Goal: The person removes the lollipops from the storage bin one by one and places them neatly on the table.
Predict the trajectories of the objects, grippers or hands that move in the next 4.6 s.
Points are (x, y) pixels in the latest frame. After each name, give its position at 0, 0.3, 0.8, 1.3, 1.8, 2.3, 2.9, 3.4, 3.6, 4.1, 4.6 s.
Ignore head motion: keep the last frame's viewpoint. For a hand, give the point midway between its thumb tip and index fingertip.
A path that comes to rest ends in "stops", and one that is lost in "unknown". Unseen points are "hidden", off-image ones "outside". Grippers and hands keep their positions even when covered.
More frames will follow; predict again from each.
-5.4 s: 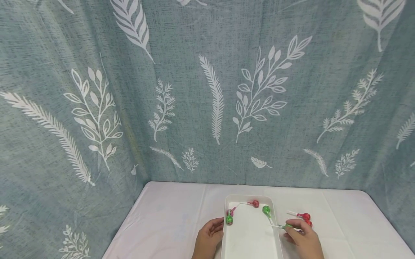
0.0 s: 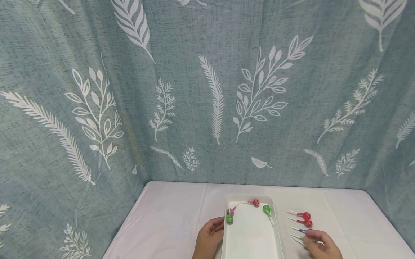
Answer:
right hand: (293, 232) (286, 231) (272, 226) (261, 223) (255, 217) (244, 213) (229, 213) (222, 210) (221, 210) (220, 216) (220, 223)

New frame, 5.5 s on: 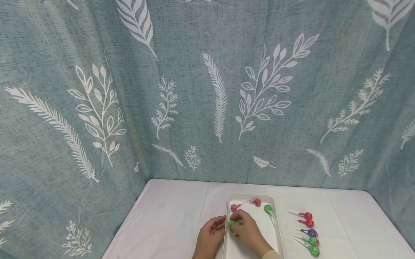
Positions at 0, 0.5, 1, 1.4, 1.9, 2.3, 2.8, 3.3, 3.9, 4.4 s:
green lollipop: (231, 223) (233, 222) (234, 217) (239, 215) (245, 217) (248, 220) (251, 222) (258, 221) (262, 223) (265, 226)
right hand: (221, 219) (222, 218) (223, 213) (229, 212) (235, 214) (237, 216) (242, 217) (248, 215) (252, 217) (255, 221)

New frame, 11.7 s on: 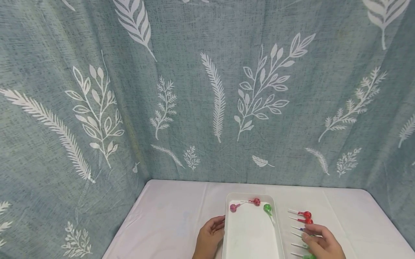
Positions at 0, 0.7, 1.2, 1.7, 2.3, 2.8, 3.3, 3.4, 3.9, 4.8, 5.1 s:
green lollipop: (268, 209) (268, 209) (268, 209) (268, 209) (268, 209) (268, 209) (265, 207) (263, 205) (259, 204) (246, 209) (247, 211)
right hand: (292, 225) (273, 217) (262, 213) (255, 206) (250, 204) (246, 204) (246, 203) (247, 201) (249, 201) (239, 205) (239, 208)

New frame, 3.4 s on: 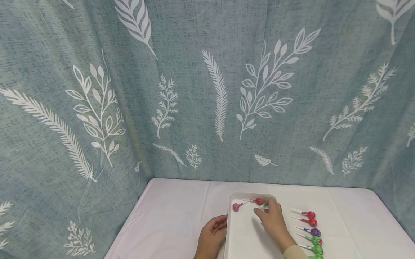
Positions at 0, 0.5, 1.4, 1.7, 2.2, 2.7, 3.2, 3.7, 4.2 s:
green lollipop: (266, 204) (261, 203) (249, 208) (250, 211) (249, 212) (252, 209) (252, 210) (255, 215) (262, 213)
right hand: (249, 201) (251, 201) (242, 205) (241, 207) (241, 210) (244, 207) (243, 208) (246, 212) (252, 210)

